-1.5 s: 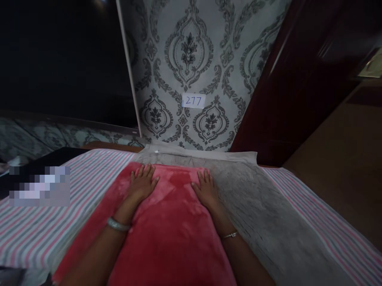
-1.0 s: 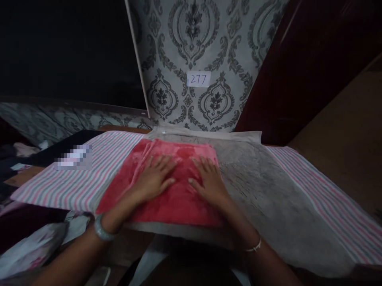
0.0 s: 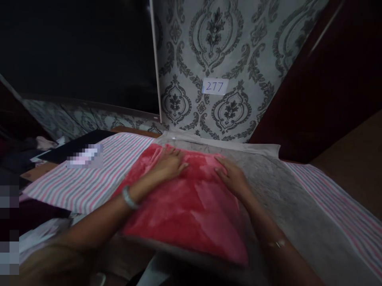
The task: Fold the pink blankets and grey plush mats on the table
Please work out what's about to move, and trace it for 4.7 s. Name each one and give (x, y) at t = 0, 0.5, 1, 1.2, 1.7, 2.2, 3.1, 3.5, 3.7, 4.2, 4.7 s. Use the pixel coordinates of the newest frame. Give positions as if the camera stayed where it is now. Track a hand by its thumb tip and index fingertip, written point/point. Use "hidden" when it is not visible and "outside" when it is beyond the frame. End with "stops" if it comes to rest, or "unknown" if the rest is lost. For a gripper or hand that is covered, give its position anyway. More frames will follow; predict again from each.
left hand: (184, 164)/(184, 155) (178, 157)/(178, 149) (161, 157)/(161, 148) (176, 195)/(182, 177) (152, 190)/(155, 175) (174, 213)/(179, 194) (174, 178)/(175, 172) (173, 177)/(174, 177) (167, 174)/(170, 176) (172, 175)/(173, 167) (181, 164)/(180, 154)
right hand: (216, 169)/(215, 160) (204, 164)/(207, 156) (202, 167)/(207, 156) (187, 204)/(189, 180) (213, 225)/(214, 202) (204, 220)/(203, 196) (186, 194)/(185, 179) (187, 196)/(185, 181) (187, 195)/(185, 181) (189, 191)/(186, 174) (191, 172)/(194, 161)

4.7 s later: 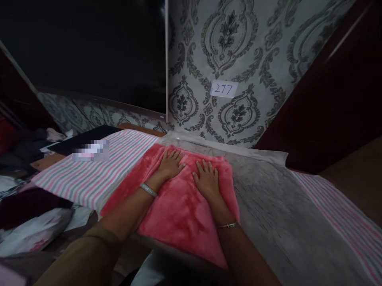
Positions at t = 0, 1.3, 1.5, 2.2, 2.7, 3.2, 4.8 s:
pink plush blanket: (179, 191) (179, 191) (179, 191) (179, 191) (179, 191) (179, 191) (243, 265)
left hand: (185, 164)/(184, 154) (161, 153)/(160, 154) (159, 151)/(158, 154) (177, 190)/(177, 173) (155, 182)/(156, 169) (164, 198)/(169, 178) (210, 271)/(214, 246)
right hand: (194, 173)/(197, 162) (195, 172)/(198, 162) (195, 172)/(198, 162) (196, 173)/(199, 163) (196, 173)/(199, 163) (241, 188)/(241, 178) unknown

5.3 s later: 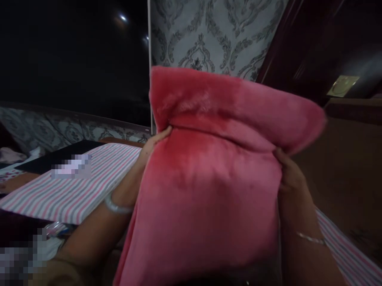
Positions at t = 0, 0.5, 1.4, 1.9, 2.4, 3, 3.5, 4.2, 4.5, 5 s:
pink plush blanket: (212, 171) (197, 192) (197, 192) (193, 196) stops
left hand: (171, 130)/(178, 134) (170, 169)/(173, 171) (171, 184)/(166, 169) unknown
right hand: (264, 149)/(249, 147) (229, 179)/(222, 183) (230, 193)/(230, 180) (230, 200)/(239, 186) (197, 206)/(206, 186) (196, 191)/(194, 190) (199, 202)/(196, 206) (213, 181)/(217, 170) (218, 183)/(215, 175) (219, 180)/(216, 180)

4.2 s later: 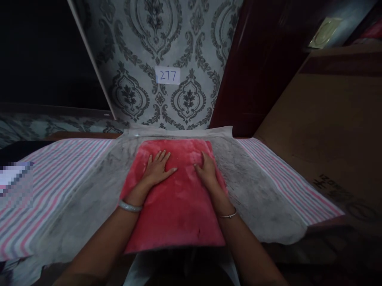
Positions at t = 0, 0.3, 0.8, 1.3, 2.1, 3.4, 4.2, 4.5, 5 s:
left hand: (175, 169)/(169, 153) (176, 169)/(169, 153) (176, 169)/(169, 153) (176, 168)/(170, 153) (196, 175)/(199, 163) (196, 176)/(198, 163) (171, 180)/(173, 166) (147, 165)/(143, 153) (165, 154)/(161, 146)
right hand: (196, 165)/(199, 152) (201, 165)/(197, 158) (202, 162)/(199, 163) (205, 159)/(202, 161) (201, 162)/(199, 163) (198, 163)/(196, 164) (190, 170)/(191, 159) (187, 161)/(188, 150) (185, 154)/(189, 145)

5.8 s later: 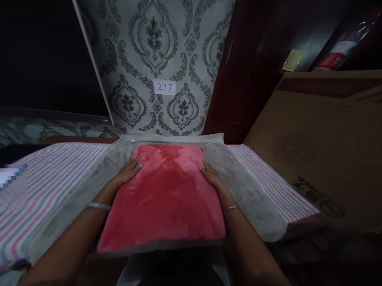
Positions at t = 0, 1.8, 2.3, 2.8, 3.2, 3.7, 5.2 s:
pink plush blanket: (167, 188) (162, 194) (231, 187) hidden hidden hidden hidden
right hand: (199, 167)/(202, 160) (220, 188)/(216, 183) outside/(366, 219) unknown

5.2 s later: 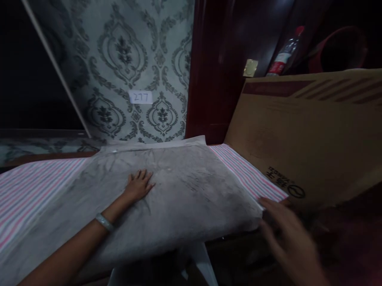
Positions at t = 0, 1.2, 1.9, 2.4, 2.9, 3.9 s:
left hand: (155, 182)/(154, 172) (119, 160)/(113, 155) (111, 157)/(108, 159) (108, 168)/(107, 162) (71, 219)/(69, 205) (52, 209)/(43, 207)
right hand: (242, 215)/(236, 197) (188, 156)/(191, 153) unknown

